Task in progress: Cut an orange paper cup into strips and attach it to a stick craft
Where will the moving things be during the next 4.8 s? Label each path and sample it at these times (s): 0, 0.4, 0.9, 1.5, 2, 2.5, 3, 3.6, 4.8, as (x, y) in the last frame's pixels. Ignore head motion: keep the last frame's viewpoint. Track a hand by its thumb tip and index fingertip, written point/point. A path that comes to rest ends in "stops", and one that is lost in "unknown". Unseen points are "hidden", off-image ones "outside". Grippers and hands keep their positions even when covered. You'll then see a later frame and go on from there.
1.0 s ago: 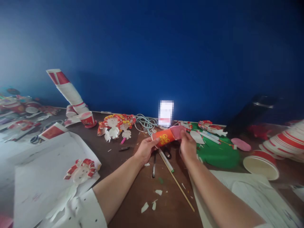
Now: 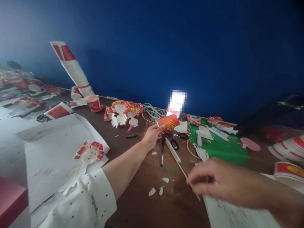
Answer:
orange paper cup: (168, 122) (164, 120) (161, 116) (160, 113) (159, 112) (158, 111) (155, 113) (157, 117) (162, 116)
black-handled scissors: (175, 139) (175, 139) (173, 138) (174, 135) (178, 135) (179, 134) (177, 133) (174, 136) (178, 136)
left hand: (166, 125)/(164, 128) (161, 121)/(160, 125) (159, 120)/(160, 122) (157, 120)/(160, 120) (157, 119)/(158, 119) (156, 120)/(157, 119) (160, 123)/(160, 120) (165, 125)/(165, 122) (168, 127)/(167, 127)

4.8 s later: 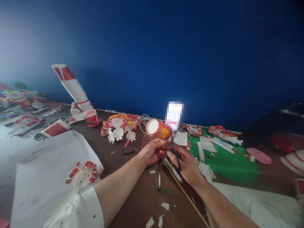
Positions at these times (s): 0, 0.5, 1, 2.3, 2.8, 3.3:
left hand: (166, 142)/(164, 141) (168, 144)/(166, 146) (167, 145)/(165, 147) (160, 134)/(155, 126) unknown

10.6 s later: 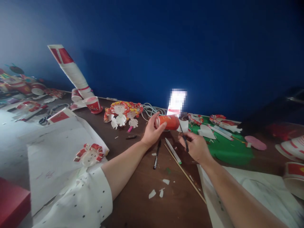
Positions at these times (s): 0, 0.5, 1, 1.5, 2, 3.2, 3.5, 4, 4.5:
left hand: (164, 123)/(160, 113) (164, 122)/(163, 120) (163, 122)/(160, 116) (166, 123)/(163, 117) (164, 121)/(160, 117) (166, 124)/(163, 121) (166, 123)/(162, 118) (167, 124)/(163, 120) (165, 122)/(160, 115)

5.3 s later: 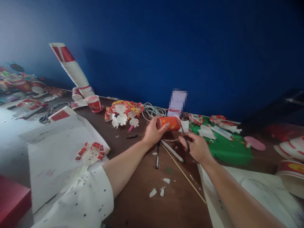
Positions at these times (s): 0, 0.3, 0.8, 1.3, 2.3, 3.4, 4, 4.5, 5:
orange paper cup: (170, 124) (168, 123) (168, 124) (160, 116) (163, 118) stops
black-handled scissors: (185, 138) (183, 138) (184, 138) (183, 152) (183, 153) (188, 152) (177, 168) (167, 170) (167, 171)
left hand: (168, 124)/(163, 117) (166, 122)/(162, 121) (166, 122)/(161, 120) (157, 117)/(152, 114) (161, 118)/(156, 115) stops
right hand: (179, 137)/(179, 139) (177, 138)/(177, 139) (177, 138)/(177, 139) (194, 156)/(186, 146) (184, 132)/(186, 133) (194, 159)/(189, 152) (184, 155)/(180, 149) (171, 181)/(172, 175) (182, 186)/(171, 176)

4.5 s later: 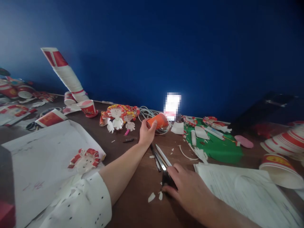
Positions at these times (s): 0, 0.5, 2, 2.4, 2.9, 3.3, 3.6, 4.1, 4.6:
orange paper cup: (158, 122) (158, 122) (157, 121) (163, 126) (165, 127) (165, 127) (165, 126) (164, 126) (168, 128)
black-handled scissors: (165, 173) (165, 174) (178, 143) (180, 140) (182, 138) (182, 138) (182, 138) (183, 139) (184, 139)
left hand: (155, 121)/(151, 120) (155, 121)/(151, 120) (156, 120)/(150, 119) (161, 123)/(157, 125) (163, 125)/(159, 126) (163, 124)/(159, 126) (163, 125)/(159, 125) (162, 125)/(158, 120) (166, 128)/(161, 121)
right hand: (169, 184)/(169, 178) (180, 188)/(169, 178) (173, 145)/(172, 140) (175, 140)/(172, 137) (179, 137)/(177, 139) (177, 137)/(175, 137) (178, 137)/(175, 138) (178, 138)/(176, 140) (179, 138)/(176, 137)

